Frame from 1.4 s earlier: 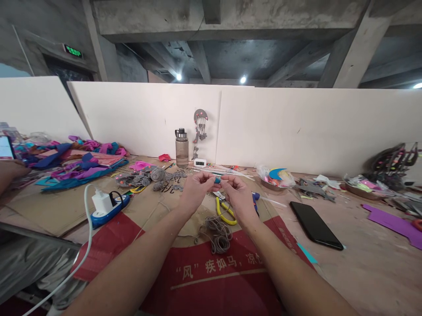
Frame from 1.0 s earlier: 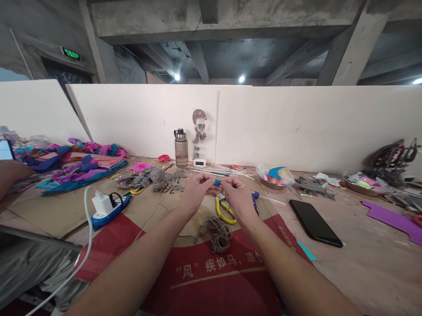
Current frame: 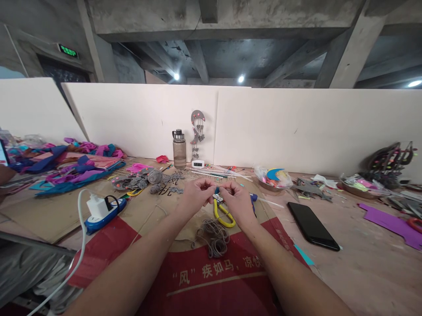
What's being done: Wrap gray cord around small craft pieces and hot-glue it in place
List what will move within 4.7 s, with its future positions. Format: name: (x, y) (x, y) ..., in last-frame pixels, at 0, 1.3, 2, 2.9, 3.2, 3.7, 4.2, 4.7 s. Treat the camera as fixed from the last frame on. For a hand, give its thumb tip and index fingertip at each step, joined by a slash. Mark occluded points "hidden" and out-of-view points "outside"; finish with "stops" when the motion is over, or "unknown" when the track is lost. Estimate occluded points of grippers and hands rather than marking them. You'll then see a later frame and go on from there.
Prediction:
small teal craft piece: (217, 190) (218, 190) (206, 179) (168, 156) (195, 166) (197, 169) stops
blue hot glue gun: (253, 200) (253, 200) (253, 200) (244, 195) (255, 186) (229, 174) (222, 180) (222, 180)
left hand: (218, 187)/(217, 191) (222, 188)/(220, 191) (207, 178)/(206, 180) (170, 156)/(170, 156) (193, 165)/(194, 166) (196, 169)/(197, 169) stops
right hand: (220, 188)/(219, 191) (222, 188)/(221, 190) (216, 190)/(213, 189) (242, 199)/(240, 191) (248, 191)/(249, 190) (224, 187)/(224, 184) (218, 193)/(217, 187) (217, 193)/(217, 184)

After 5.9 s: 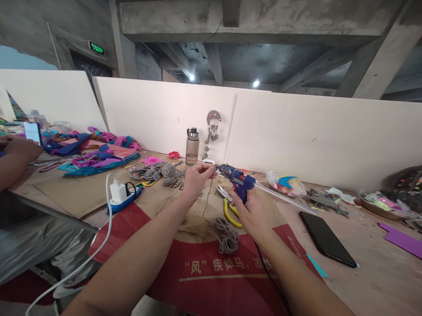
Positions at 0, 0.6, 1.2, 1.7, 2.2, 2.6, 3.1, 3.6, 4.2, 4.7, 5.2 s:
small teal craft piece: (216, 168) (216, 168) (215, 167) (214, 167) (220, 173) (226, 177) (232, 183) (232, 184) (234, 186) (234, 187) (234, 190)
blue hot glue gun: (239, 180) (240, 180) (240, 179) (254, 177) (259, 208) (271, 205) stops
left hand: (216, 167)/(215, 169) (215, 167)/(215, 169) (216, 167)/(215, 169) (214, 167)/(214, 168) (221, 174)/(224, 174) (225, 179)/(229, 180) (234, 183)/(232, 184) (233, 185)/(231, 185) (235, 185)/(234, 185) (234, 187)/(234, 189) (231, 187)/(233, 189)
right hand: (233, 191)/(233, 181) (233, 191)/(233, 182) (233, 191)/(233, 183) (248, 185)/(248, 186) (253, 190)/(261, 194) (232, 183)/(234, 183) (237, 183)/(236, 185) (237, 184)/(234, 185) (238, 185)/(236, 186) (240, 186)/(239, 189) (239, 189)/(237, 191)

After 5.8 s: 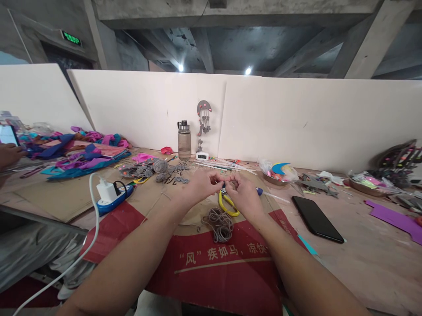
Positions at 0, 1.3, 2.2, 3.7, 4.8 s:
small teal craft piece: (224, 185) (223, 185) (168, 146) (207, 160) (210, 164)
blue hot glue gun: (259, 191) (259, 191) (259, 191) hidden (233, 170)
left hand: (223, 183)/(225, 184) (225, 183)/(225, 185) (167, 145)/(166, 147) (205, 158)/(205, 161) (209, 160)/(208, 165)
right hand: (227, 183)/(225, 184) (227, 181)/(225, 183) (244, 170)/(243, 176) unknown

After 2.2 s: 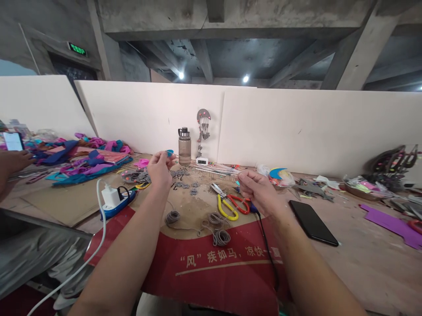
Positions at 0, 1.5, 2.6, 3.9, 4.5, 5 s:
small teal craft piece: (170, 153) (206, 165) (209, 169) (209, 169) (208, 169) (205, 166)
blue hot glue gun: (253, 207) hidden (230, 175) (230, 175) (231, 175) (235, 174)
left hand: (169, 152)/(168, 154) (205, 164)/(205, 167) (209, 166)/(208, 171) (208, 166)/(207, 170) (208, 166)/(207, 170) (204, 163)/(202, 166)

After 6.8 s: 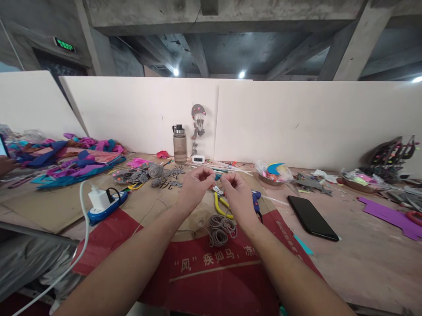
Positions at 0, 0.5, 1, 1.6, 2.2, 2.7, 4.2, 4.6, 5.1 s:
small teal craft piece: (218, 176) (219, 178) (219, 179) (224, 180) (222, 185) (216, 179) (198, 161) (200, 163) (201, 165)
blue hot glue gun: (256, 199) (256, 199) (256, 199) (256, 199) (256, 199) (256, 199) (249, 182) (244, 167) (231, 173)
left hand: (216, 175)/(215, 177) (216, 177)/(216, 178) (217, 177)/(217, 178) (222, 179)/(224, 179) (222, 185)/(223, 184) (216, 177)/(214, 179) (196, 161)/(195, 163) (200, 163)/(198, 166) (201, 164)/(199, 167)
right hand: (223, 178)/(223, 182) (223, 177)/(226, 180) (223, 177)/(223, 180) (228, 179)/(226, 182) (226, 184)/(223, 185) (224, 183)/(224, 179) (245, 186)/(250, 187) (236, 178)/(241, 176) (228, 184)/(228, 179)

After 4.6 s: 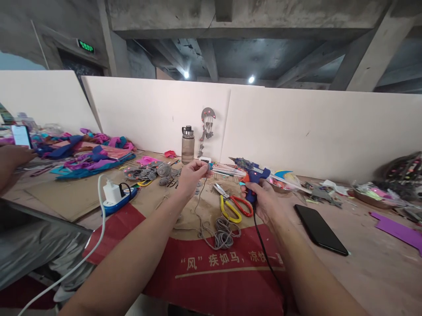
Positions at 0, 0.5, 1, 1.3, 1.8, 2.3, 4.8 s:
small teal craft piece: (210, 165) (211, 167) (212, 169) (211, 168) (211, 169) (212, 168) (217, 172)
blue hot glue gun: (253, 172) (241, 177) (238, 178) (238, 178) (239, 179) (239, 178) (255, 205)
left hand: (210, 165)/(208, 168) (211, 166)/(208, 169) (212, 167)/(210, 169) (212, 167)/(210, 170) (212, 167)/(210, 169) (212, 167)/(210, 169) (215, 176)/(217, 176)
right hand: (245, 183)/(250, 181) (237, 187)/(237, 183) (234, 187)/(234, 183) (233, 187)/(234, 180) (234, 187)/(235, 181) (234, 187)/(235, 181) (248, 182)/(251, 185)

